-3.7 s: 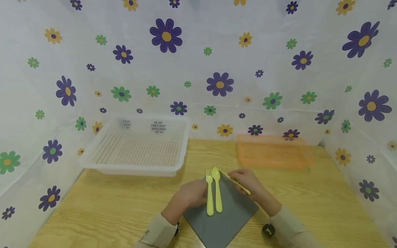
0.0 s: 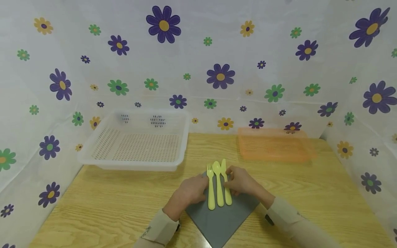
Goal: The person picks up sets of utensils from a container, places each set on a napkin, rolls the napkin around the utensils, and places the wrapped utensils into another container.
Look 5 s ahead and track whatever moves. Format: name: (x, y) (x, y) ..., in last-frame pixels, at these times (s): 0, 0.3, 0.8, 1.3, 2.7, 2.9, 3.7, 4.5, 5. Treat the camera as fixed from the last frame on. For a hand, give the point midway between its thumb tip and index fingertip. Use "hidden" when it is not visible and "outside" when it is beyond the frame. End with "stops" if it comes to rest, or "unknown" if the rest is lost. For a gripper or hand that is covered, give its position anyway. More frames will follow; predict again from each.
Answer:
left hand: (198, 189) (198, 188) (198, 189) (198, 189) (198, 189) (198, 190) (192, 210) stops
right hand: (217, 176) (217, 179) (218, 192) (218, 193) (218, 193) (218, 194) (232, 213) (228, 210) (225, 204)

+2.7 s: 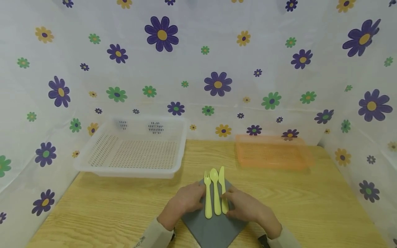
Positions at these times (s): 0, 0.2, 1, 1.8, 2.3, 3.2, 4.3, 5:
gray cloth napkin: (216, 212) (216, 212) (215, 213) (215, 213) (215, 211) (215, 205) (215, 202) (215, 201)
left hand: (195, 196) (195, 197) (189, 218) (191, 218) (190, 215) (191, 207) (191, 203) (192, 200)
right hand: (216, 201) (216, 202) (229, 221) (226, 218) (223, 211) (224, 208) (226, 206) (226, 205)

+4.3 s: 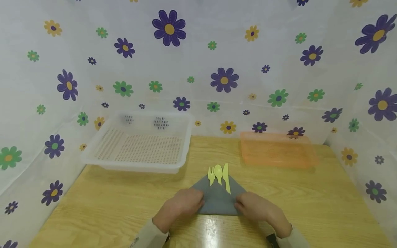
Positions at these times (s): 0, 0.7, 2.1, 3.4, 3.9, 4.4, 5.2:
left hand: (195, 198) (197, 195) (201, 191) (200, 192) (198, 190) (191, 191) (199, 187)

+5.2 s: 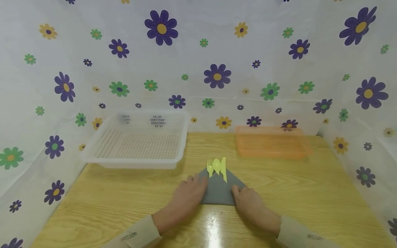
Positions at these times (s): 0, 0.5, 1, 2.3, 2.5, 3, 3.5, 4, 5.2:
left hand: (196, 181) (220, 187) (222, 190) (222, 189) (222, 189) (222, 189) (220, 186) (220, 185) (214, 180)
right hand: (231, 191) (232, 190) (232, 191) (236, 189) (232, 187) (232, 196) (229, 198) (226, 194) (215, 187)

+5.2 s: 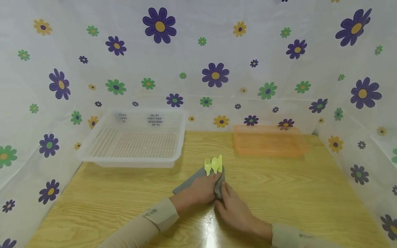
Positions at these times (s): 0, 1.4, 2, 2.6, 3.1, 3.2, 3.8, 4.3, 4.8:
gray cloth napkin: (216, 187) (212, 188) (212, 188) (211, 187) (210, 187) (210, 187) (207, 185) (204, 184) (203, 184)
left hand: (212, 178) (203, 178) (203, 179) (199, 181) (198, 183) (198, 184) (197, 187) (198, 193) (196, 197)
right hand: (212, 186) (213, 183) (210, 183) (206, 189) (205, 189) (205, 189) (204, 188) stops

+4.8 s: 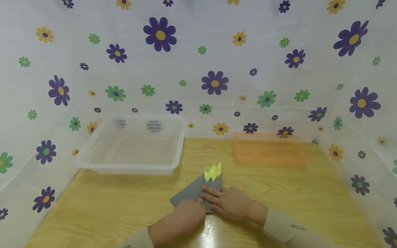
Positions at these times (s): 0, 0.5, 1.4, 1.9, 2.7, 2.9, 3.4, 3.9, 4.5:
left hand: (194, 205) (194, 206) (197, 207) (185, 203) (178, 198) (178, 199) (185, 185) (190, 200) (195, 201)

